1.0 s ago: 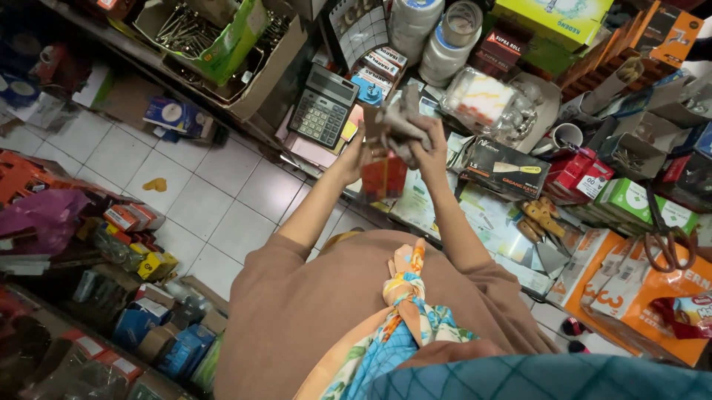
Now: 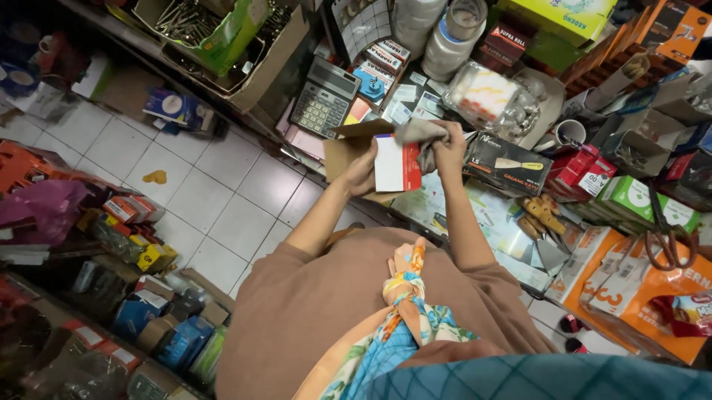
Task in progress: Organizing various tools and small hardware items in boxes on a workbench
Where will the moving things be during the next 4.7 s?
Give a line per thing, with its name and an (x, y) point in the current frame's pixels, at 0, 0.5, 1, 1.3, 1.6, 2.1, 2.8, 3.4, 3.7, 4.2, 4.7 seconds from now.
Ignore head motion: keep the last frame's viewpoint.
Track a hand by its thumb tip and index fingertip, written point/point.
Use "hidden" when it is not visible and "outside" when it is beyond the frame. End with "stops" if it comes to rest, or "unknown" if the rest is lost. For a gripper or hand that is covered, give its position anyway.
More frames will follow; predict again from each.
red cardboard scraper box: (384, 162) (390, 173) (400, 141) (400, 153) (401, 154) (377, 137) (382, 176) (381, 143) (395, 153) (395, 158) (400, 180)
gray cleaning cloth: (423, 139) (414, 150) (400, 163) (458, 94) (439, 92) (388, 161) (417, 130) (459, 210) (479, 211) stops
left hand: (379, 139)/(400, 148) (380, 143)/(396, 149) (385, 192)/(392, 178) (379, 202)/(391, 185) (388, 205)/(396, 181) (368, 165)/(376, 159) (375, 154)/(384, 144) (357, 128)/(374, 123) (359, 140)/(379, 134) (366, 158)/(383, 150) (373, 148)/(370, 156)
right hand: (439, 144)/(430, 122) (426, 158)/(424, 144) (405, 150)/(401, 148) (482, 102)/(472, 82) (435, 118)/(428, 95) (388, 195)/(374, 193) (426, 137)/(427, 118) (453, 202)/(447, 186) (414, 198)/(455, 156) (440, 189)/(452, 160) (441, 183)/(448, 166)

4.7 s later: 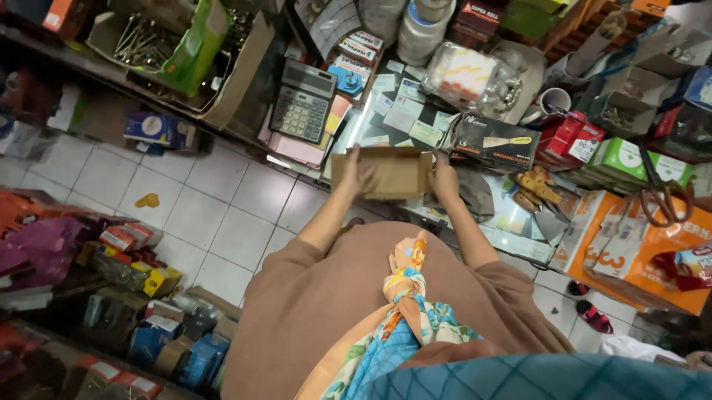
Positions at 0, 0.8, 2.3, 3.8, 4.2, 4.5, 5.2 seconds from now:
left hand: (357, 145)/(356, 153) (341, 170)/(327, 151) (356, 175)/(345, 160) (376, 178)/(341, 151) (369, 181)/(345, 154) (347, 168)/(338, 165) (359, 182)/(356, 169)
right hand: (431, 170)/(435, 153) (430, 178)/(446, 165) (407, 174)/(426, 158) (433, 176)/(440, 171) (423, 182)/(433, 171) stops

